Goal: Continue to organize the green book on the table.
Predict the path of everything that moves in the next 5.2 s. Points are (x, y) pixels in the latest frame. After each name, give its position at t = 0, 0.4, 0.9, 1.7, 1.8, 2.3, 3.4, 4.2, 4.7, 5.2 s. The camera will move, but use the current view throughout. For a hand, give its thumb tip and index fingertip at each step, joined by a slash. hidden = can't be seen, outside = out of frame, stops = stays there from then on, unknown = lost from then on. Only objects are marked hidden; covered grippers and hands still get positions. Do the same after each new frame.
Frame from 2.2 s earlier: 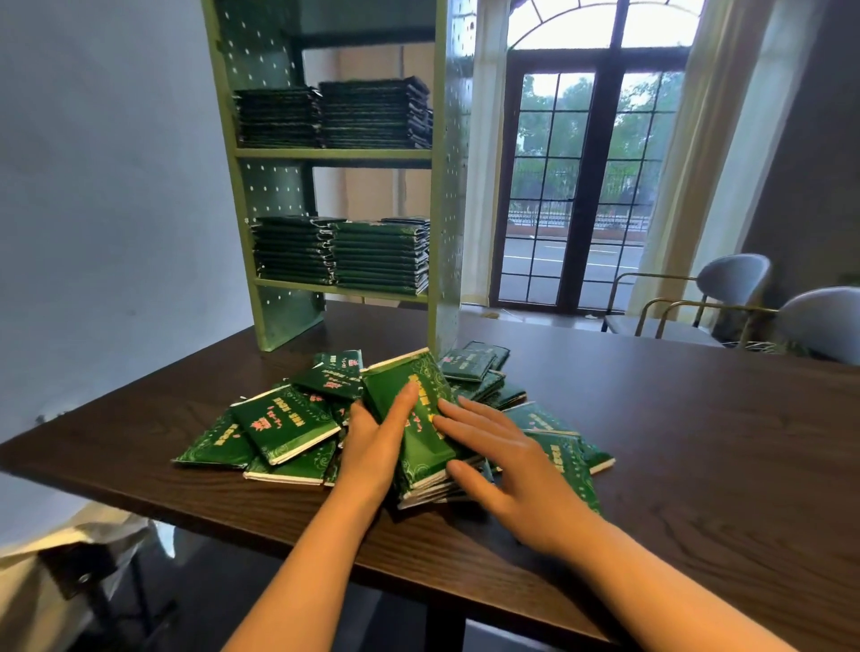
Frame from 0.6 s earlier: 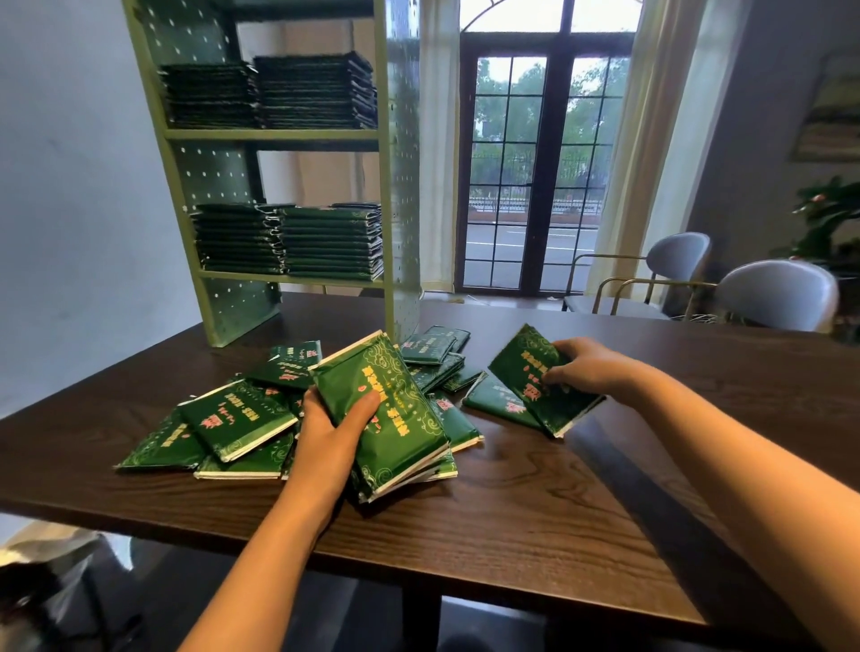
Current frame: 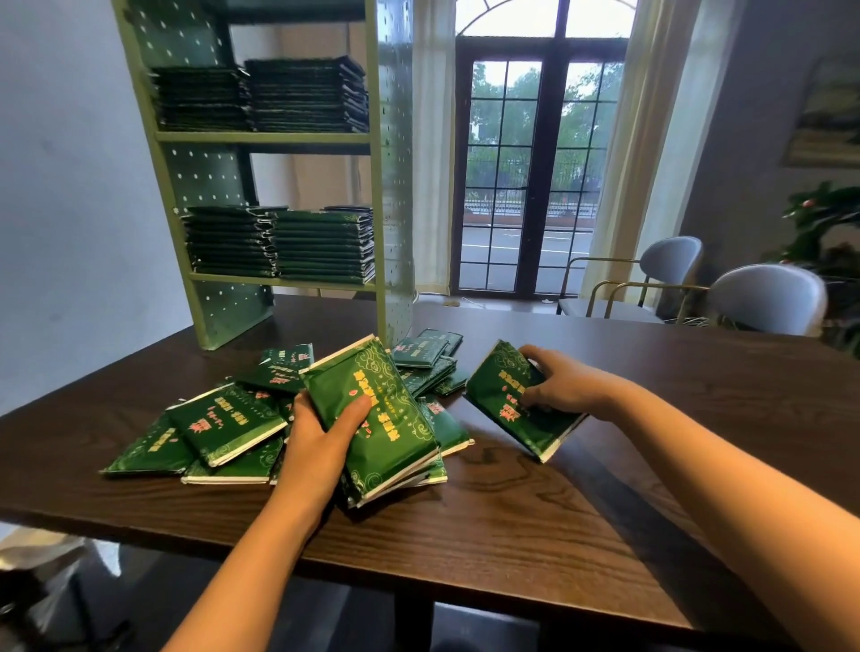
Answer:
stack of green booklets: (372, 418) (407, 407) (451, 432) (319, 376) (309, 378) (314, 385) (469, 390) (586, 386) (605, 392) (604, 402)
green booklet: (521, 399) (498, 372) (482, 429) hidden hidden hidden hidden hidden hidden hidden
green booklet: (418, 351) (418, 351) (418, 351) (418, 351) (405, 348) (399, 357) (515, 336) (599, 390) hidden hidden
left hand: (370, 395)/(341, 376) (410, 384)/(376, 363) (482, 364)/(408, 364) (321, 336)/(309, 345) (310, 339)/(304, 348) (316, 341)/(301, 354) (464, 328)/(484, 362) (609, 391)/(552, 341) (624, 358)/(578, 327) (622, 375)/(577, 358)
right hand: (516, 398)/(507, 363) (494, 373)/(507, 296) (473, 425)/(460, 359) (400, 375)/(408, 354) (389, 385)/(408, 349) (389, 376)/(402, 357) (553, 353)/(548, 364) (593, 338)/(580, 329) (616, 369)/(625, 307) (590, 383)/(624, 303)

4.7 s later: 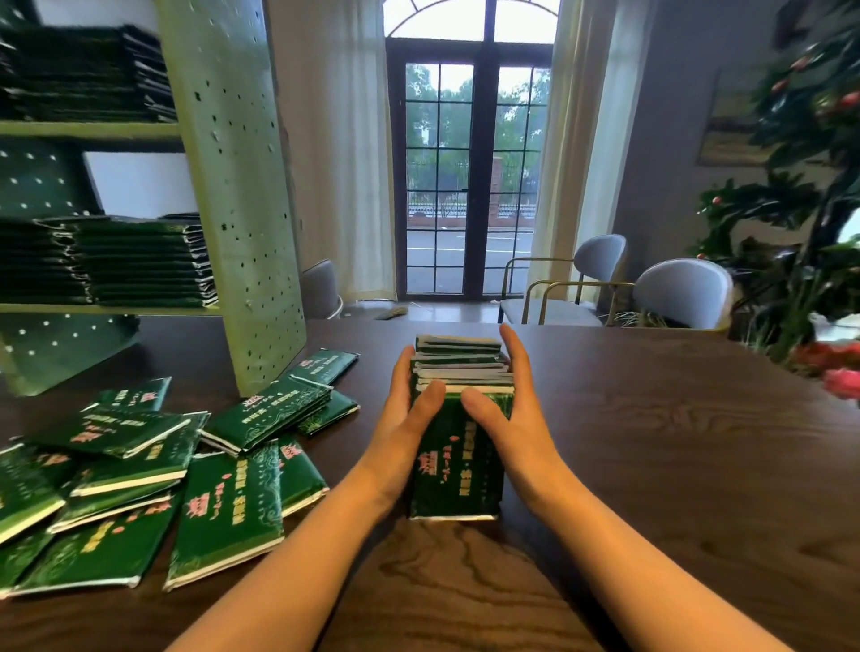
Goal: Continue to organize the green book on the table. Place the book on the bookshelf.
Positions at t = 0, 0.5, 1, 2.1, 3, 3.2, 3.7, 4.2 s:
stack of green booklets: (460, 430) (464, 440) (458, 410) outside outside outside outside outside
left hand: (462, 394)/(445, 348) (462, 415)/(450, 383) (438, 416)/(403, 406) outside outside outside outside outside
right hand: (461, 406)/(490, 324) (443, 420)/(492, 318) (475, 366)/(494, 357) outside/(57, 130) outside outside outside outside

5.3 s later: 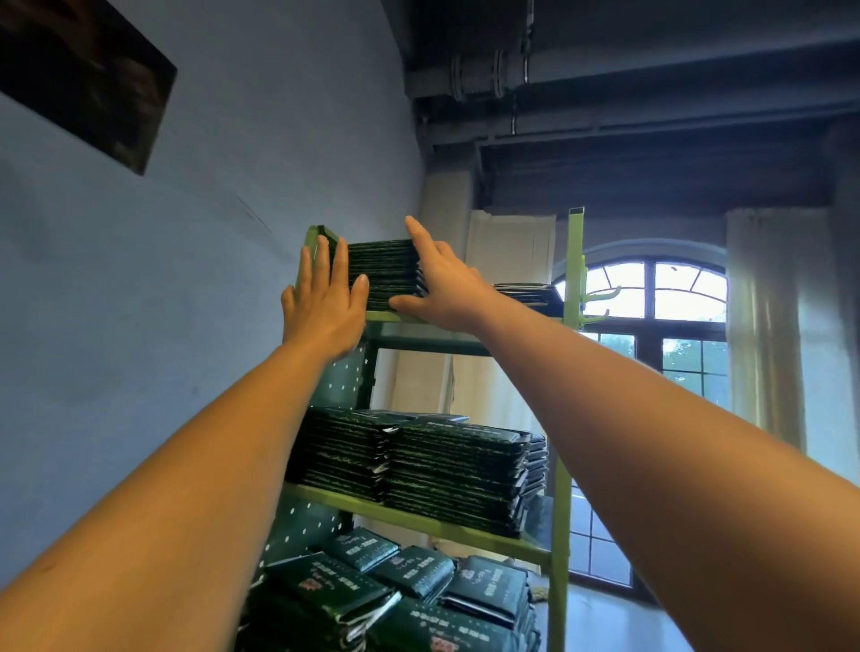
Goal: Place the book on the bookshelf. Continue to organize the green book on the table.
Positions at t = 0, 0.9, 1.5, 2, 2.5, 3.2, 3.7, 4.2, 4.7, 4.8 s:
left hand: (361, 274)/(337, 237) (397, 422)/(397, 392) outside outside outside outside outside outside outside outside
right hand: (387, 299)/(405, 215) (477, 499)/(467, 489) outside outside outside outside outside outside outside outside

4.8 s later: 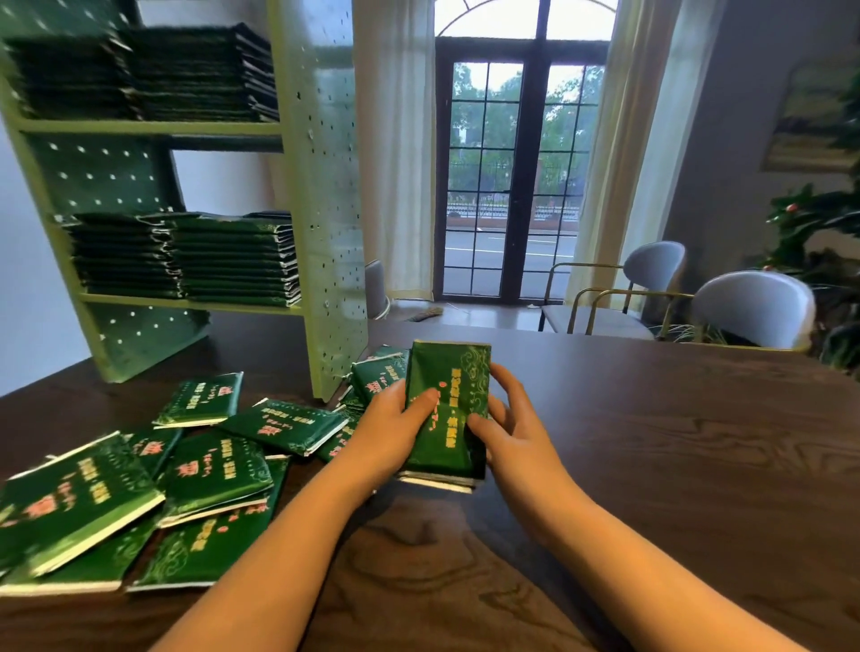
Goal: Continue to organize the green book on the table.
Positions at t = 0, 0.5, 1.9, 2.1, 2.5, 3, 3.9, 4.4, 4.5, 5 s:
stack of green booklets: (446, 413) (307, 371) (398, 392) (353, 376) (320, 372) (338, 379) (396, 420) (426, 425) (408, 407) (318, 366)
green booklet: (380, 374) (394, 398) (402, 379) hidden hidden hidden hidden hidden hidden hidden
green booklet: (402, 414) (402, 414) (402, 414) (402, 414) (425, 415) (450, 407) (449, 412) (428, 423) hidden hidden
left hand: (435, 391)/(449, 391) (300, 363)/(289, 363) (408, 381)/(396, 372) (361, 360)/(350, 367) (321, 354)/(304, 379) (344, 359)/(322, 379) (409, 391)/(418, 404) (432, 401)/(432, 402) (408, 382)/(407, 384) (306, 350)/(274, 367)
right hand: (464, 413)/(476, 361) (395, 370)/(427, 353) (398, 409)/(399, 364) (437, 377)/(432, 358) (425, 419)/(438, 426) (451, 414)/(475, 348) (466, 359)/(474, 353) (464, 350)/(447, 348) (469, 346)/(448, 345) (409, 366)/(414, 353)

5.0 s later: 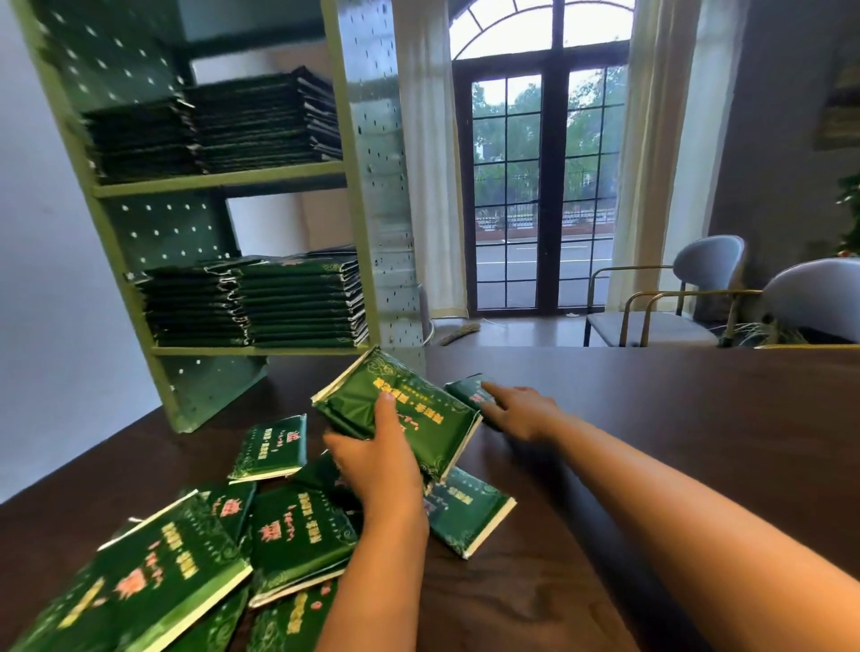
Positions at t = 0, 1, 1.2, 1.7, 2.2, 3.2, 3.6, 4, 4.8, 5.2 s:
stack of green booklets: (399, 411) (435, 426) (453, 433) (471, 446) (468, 445) (405, 416) (428, 454) (425, 505) (222, 476) (132, 492)
green booklet: (473, 394) (595, 478) (587, 433) (580, 412) (491, 450) hidden hidden hidden hidden hidden
green booklet: (468, 511) (468, 511) (468, 511) (468, 511) (476, 508) (494, 503) (524, 463) (479, 435) hidden hidden
left hand: (383, 393)/(348, 411) (427, 399)/(406, 404) (448, 400)/(432, 406) (460, 417)/(463, 428) (478, 405)/(454, 406) (397, 390)/(340, 406) (422, 418)/(371, 424) (442, 435)/(397, 473) (226, 448)/(216, 469) (125, 464)/(113, 471)
right hand: (481, 399)/(483, 384) (555, 464)/(559, 393) (569, 411)/(570, 364) (576, 409)/(582, 365) (512, 427)/(496, 387) (501, 523)/(491, 454) (548, 471)/(519, 431) (513, 437)/(512, 413) (391, 478)/(375, 481) (297, 506)/(335, 469)

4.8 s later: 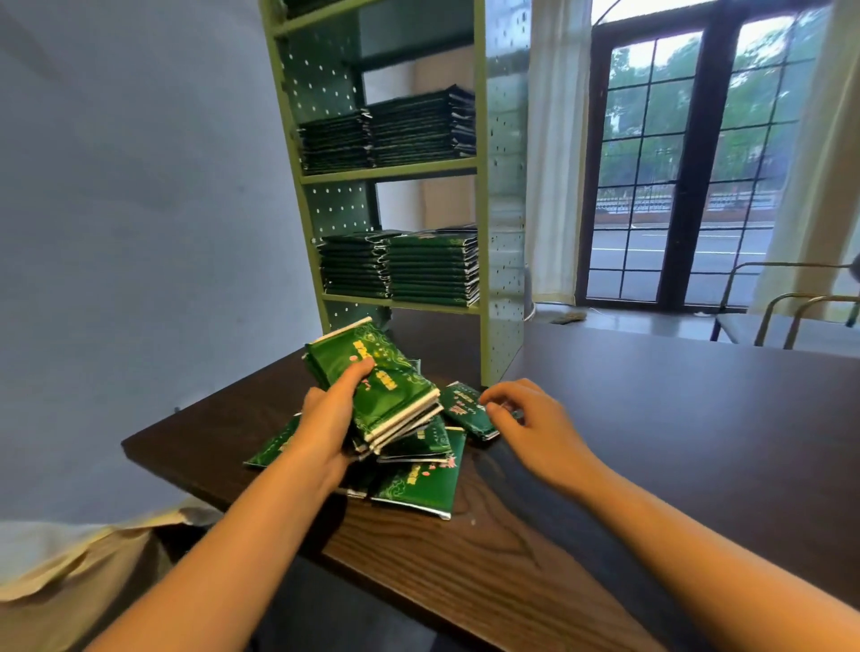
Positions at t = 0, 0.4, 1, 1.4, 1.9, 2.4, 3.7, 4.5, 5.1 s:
stack of green booklets: (372, 380) (316, 383) (335, 397) (384, 401) (387, 402) (397, 386) (584, 422) (554, 401) (351, 385)
green booklet: (419, 437) (408, 428) (420, 440) (479, 394) (469, 391) (513, 354) hidden hidden hidden
green booklet: (468, 409) (468, 409) (468, 409) (480, 414) (494, 420) (486, 379) hidden hidden hidden
left hand: (379, 360)/(366, 378) (316, 362)/(305, 369) (332, 379)/(336, 377) (380, 383)/(387, 381) (383, 383)/(386, 381) (398, 365)/(385, 368) (615, 430)/(565, 369) (578, 393)/(542, 364) (361, 355)/(368, 364)
right hand: (486, 403)/(474, 403) (416, 413)/(442, 397) (410, 450)/(452, 436) (480, 401)/(489, 387) (476, 397)/(483, 386) (514, 363)/(518, 337) (641, 361)/(583, 361) (636, 368)/(563, 367) (483, 490)/(501, 404)

